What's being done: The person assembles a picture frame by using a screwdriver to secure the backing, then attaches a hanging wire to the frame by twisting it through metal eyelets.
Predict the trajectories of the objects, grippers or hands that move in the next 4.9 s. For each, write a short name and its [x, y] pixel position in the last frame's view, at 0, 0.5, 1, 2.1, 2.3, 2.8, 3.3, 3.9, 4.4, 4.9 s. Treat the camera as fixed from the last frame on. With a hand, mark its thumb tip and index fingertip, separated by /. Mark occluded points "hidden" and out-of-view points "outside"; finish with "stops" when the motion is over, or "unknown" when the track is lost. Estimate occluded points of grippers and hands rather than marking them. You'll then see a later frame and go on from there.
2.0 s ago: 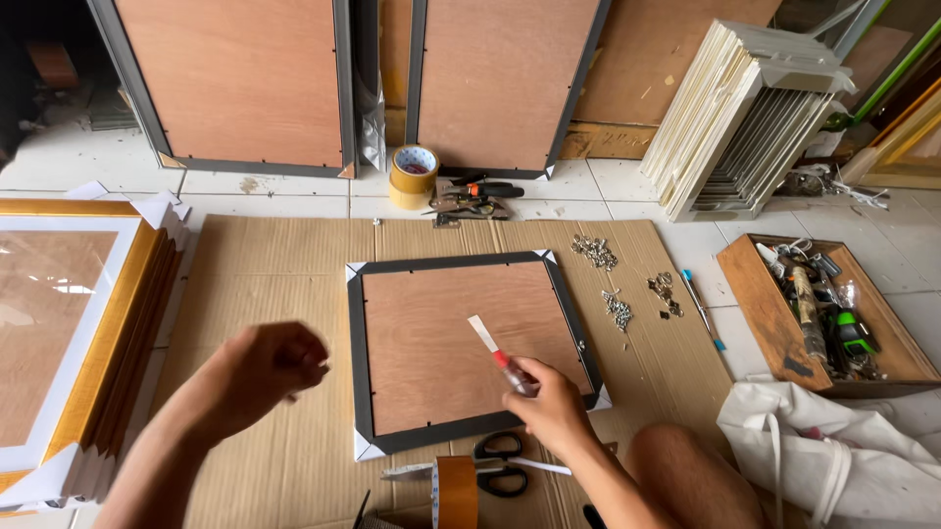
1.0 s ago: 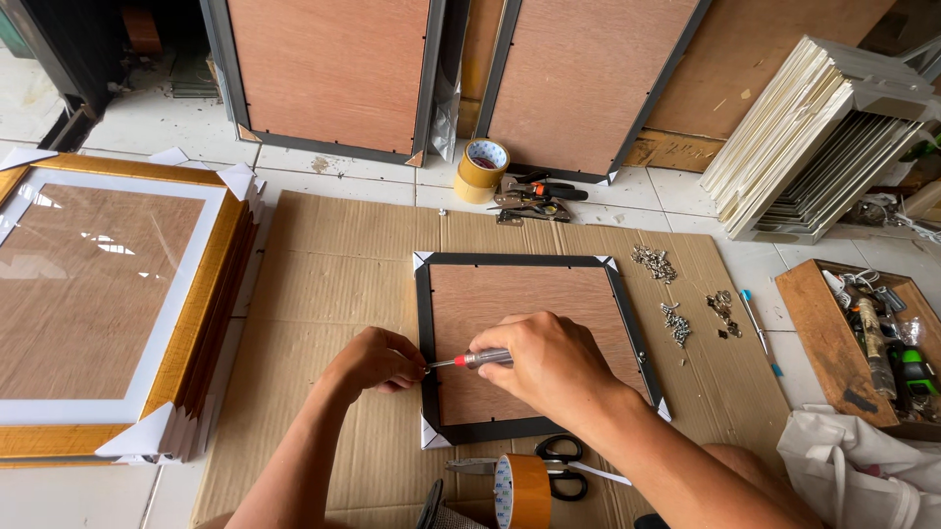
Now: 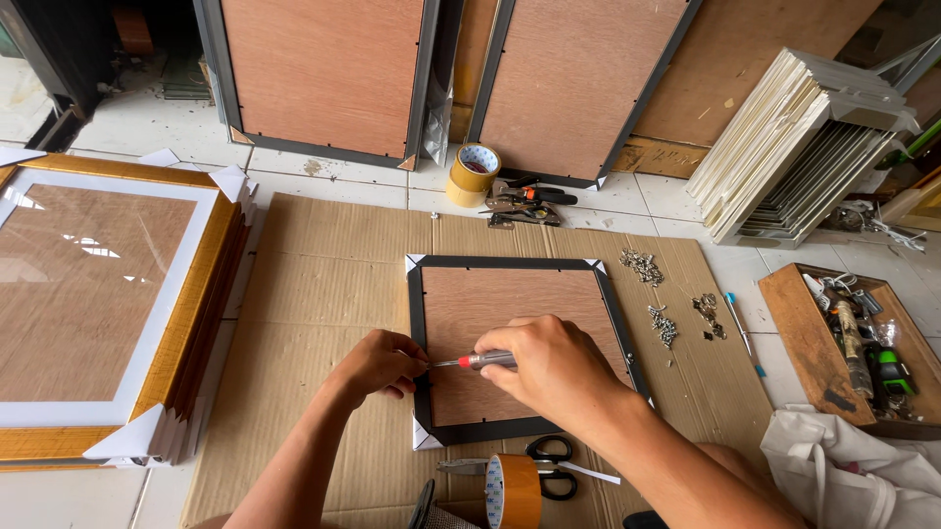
red-collared screwdriver: [478, 360] [470, 361] [472, 363] [445, 352] [445, 350] [445, 349] [439, 355] [440, 351] [451, 347] [429, 359]
right hand: [493, 372]/[482, 357] [481, 372]/[470, 357] [482, 370]/[471, 359] [471, 351]/[450, 353] [468, 348]/[452, 354] [468, 347]/[457, 351] [443, 329]/[461, 335] [430, 325]/[478, 319] [450, 355]/[447, 310] [463, 335]/[431, 355]

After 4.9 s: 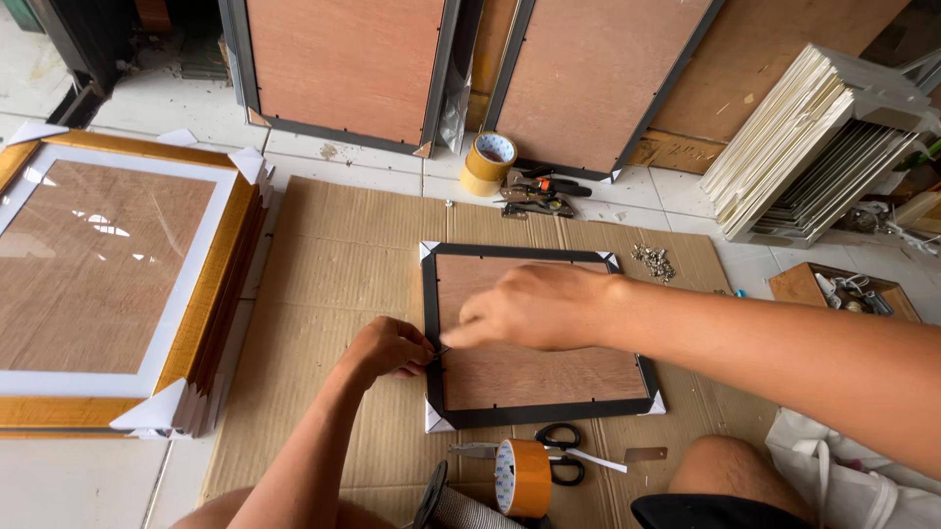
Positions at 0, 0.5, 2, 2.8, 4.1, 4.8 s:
red-collared screwdriver: [447, 345] [449, 346] [477, 331] [468, 333] [454, 349] [462, 343]
right hand: [481, 323]/[449, 342] [476, 328]/[453, 341] [495, 340]/[465, 300] [475, 314]/[486, 315] [485, 351]/[442, 368] [479, 333]/[475, 328]

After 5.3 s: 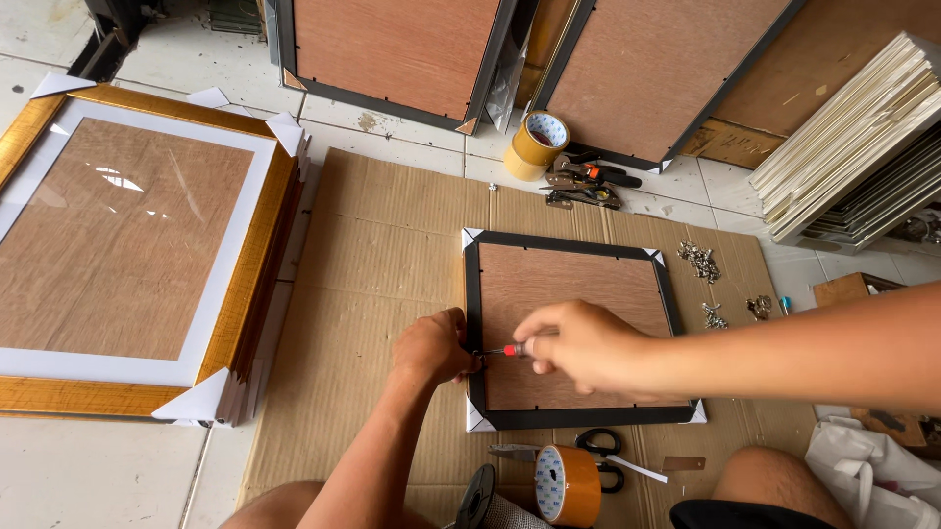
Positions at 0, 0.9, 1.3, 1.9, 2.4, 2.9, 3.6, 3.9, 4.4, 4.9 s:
red-collared screwdriver: [515, 350] [519, 354] [524, 346] [514, 341] [520, 337] [512, 335] [526, 353] [633, 429] [715, 510] outside
black spool of white cord: [507, 511] [507, 511] [507, 511] [507, 511] [507, 511] [507, 511] [507, 511] [507, 511] outside [572, 468]
left hand: [470, 368]/[464, 347] [470, 372]/[464, 351] [467, 370]/[463, 349] [466, 369]/[463, 348] [462, 370]/[461, 349] [479, 366]/[461, 340] [471, 370]/[460, 348] [525, 462]/[491, 430] outside outside/[632, 510]
right hand: [532, 347]/[518, 338] [560, 360]/[523, 373] [544, 375]/[496, 313] [562, 336]/[514, 348] [544, 346]/[488, 314] [527, 333]/[523, 313] [540, 344]/[528, 333] [660, 450]/[632, 411] [604, 456]/[544, 472] [564, 525]/[551, 507]

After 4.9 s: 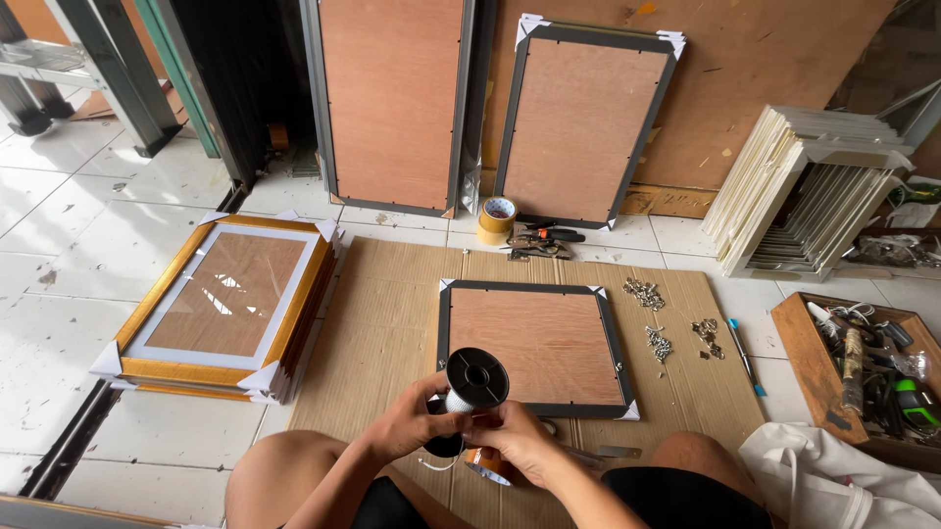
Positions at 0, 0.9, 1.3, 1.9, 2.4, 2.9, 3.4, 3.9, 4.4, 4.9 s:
black spool of white cord: [463, 397] [464, 455] [385, 438] [398, 398] [424, 395] [441, 455] [383, 440] [447, 480] stops
length of white hanging cord: hidden [501, 370] [537, 351] [537, 351] [581, 369] [428, 315] [517, 360] [510, 462] [520, 479] [448, 408]
small flat metal blade: [619, 453] [619, 453] [619, 453] [619, 453] [619, 453] [619, 453] [619, 453] [586, 438] [547, 421] [500, 400]
left hand: [469, 420]/[478, 403] [459, 407]/[444, 417] [412, 378]/[396, 391] [426, 342]/[431, 340] [455, 382]/[443, 350] [424, 346]/[415, 365] [420, 379]/[422, 386] [487, 395]/[489, 404] [490, 396]/[499, 385] [440, 374]/[444, 362]
right hand: [458, 433]/[456, 428] [552, 343]/[547, 326] [682, 327]/[686, 311] [636, 346]/[641, 339] [427, 347]/[448, 374] [456, 279]/[463, 281] [600, 338]/[615, 346] [567, 416]/[549, 425] [620, 445]/[610, 442] [492, 413]/[511, 406]

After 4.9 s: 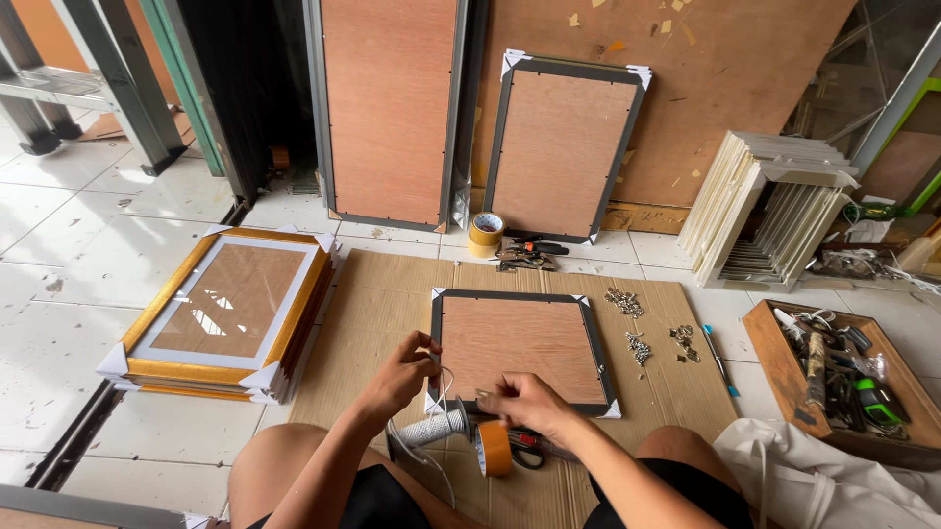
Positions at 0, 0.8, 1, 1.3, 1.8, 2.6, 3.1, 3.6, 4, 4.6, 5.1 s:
length of white hanging cord: [438, 400] [423, 378] [454, 380] [468, 376] [474, 365] [488, 372] [476, 368] [487, 349] [474, 383] [457, 382] [460, 383]
small flat metal blade: [487, 394] [471, 341] [465, 345] [489, 337] [484, 378] [495, 374] [600, 436] stops
left hand: [431, 368]/[435, 358] [357, 369]/[369, 371] [437, 374]/[449, 369] [450, 375]/[443, 393] [466, 368]/[464, 388] [492, 378]/[479, 401] [476, 373]/[482, 386] [485, 352]/[497, 377] [429, 369]/[438, 363] [439, 373]/[445, 370] [437, 374]/[441, 372]
right hand: [479, 405]/[497, 401] [474, 379]/[473, 356] [467, 386]/[466, 359] [494, 363]/[487, 354] [481, 385]/[486, 397] [508, 377]/[503, 392] [603, 434]/[614, 418] [490, 352]/[485, 355] [470, 364]/[466, 356] [452, 357]/[447, 364] [460, 363]/[455, 367]

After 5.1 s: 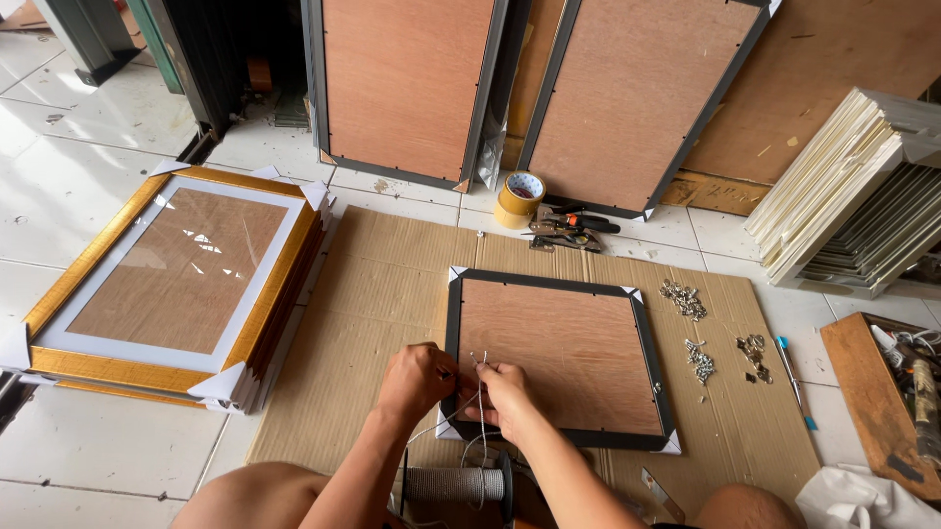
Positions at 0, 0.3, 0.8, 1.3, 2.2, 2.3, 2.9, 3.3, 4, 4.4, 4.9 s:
length of white hanging cord: [479, 394] [478, 393] [479, 396] [476, 395] [461, 386] [461, 387] [460, 396] [465, 386] [503, 375] [625, 280] [595, 356]
left hand: [450, 381]/[455, 379] [447, 378]/[455, 379] [444, 377]/[455, 376] [448, 378]/[453, 378] [448, 377]/[455, 366] [447, 376]/[455, 367] [440, 371]/[453, 366] [432, 341]/[435, 338] [499, 337]/[503, 324] [530, 365]/[521, 344] [511, 323]/[498, 354]
right hand: [479, 367]/[473, 372] [480, 366]/[474, 367] [480, 368]/[473, 370] [477, 369]/[472, 370] [465, 384]/[464, 380] [465, 382]/[465, 378] [456, 375]/[457, 366] [482, 395]/[495, 376] [518, 349]/[499, 313] [763, 213]/[754, 190] [719, 328]/[715, 325]

